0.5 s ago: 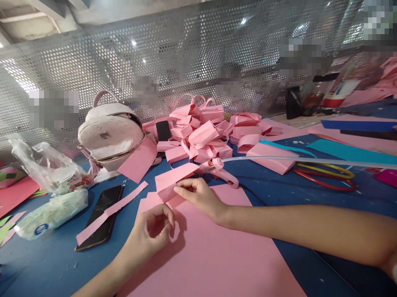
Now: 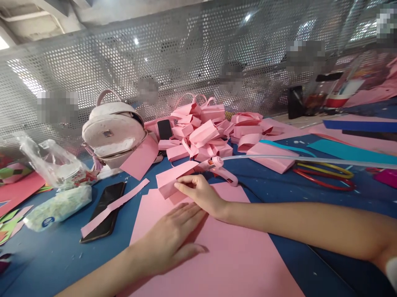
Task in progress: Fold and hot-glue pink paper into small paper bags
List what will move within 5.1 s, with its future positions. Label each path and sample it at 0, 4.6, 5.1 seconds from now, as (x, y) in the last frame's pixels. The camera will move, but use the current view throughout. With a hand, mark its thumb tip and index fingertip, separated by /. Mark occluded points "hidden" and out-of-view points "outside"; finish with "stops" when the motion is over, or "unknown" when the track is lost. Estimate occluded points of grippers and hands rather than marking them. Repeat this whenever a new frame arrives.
right hand: (174, 182)/(177, 191) (172, 193)/(175, 200) (173, 193)/(174, 198)

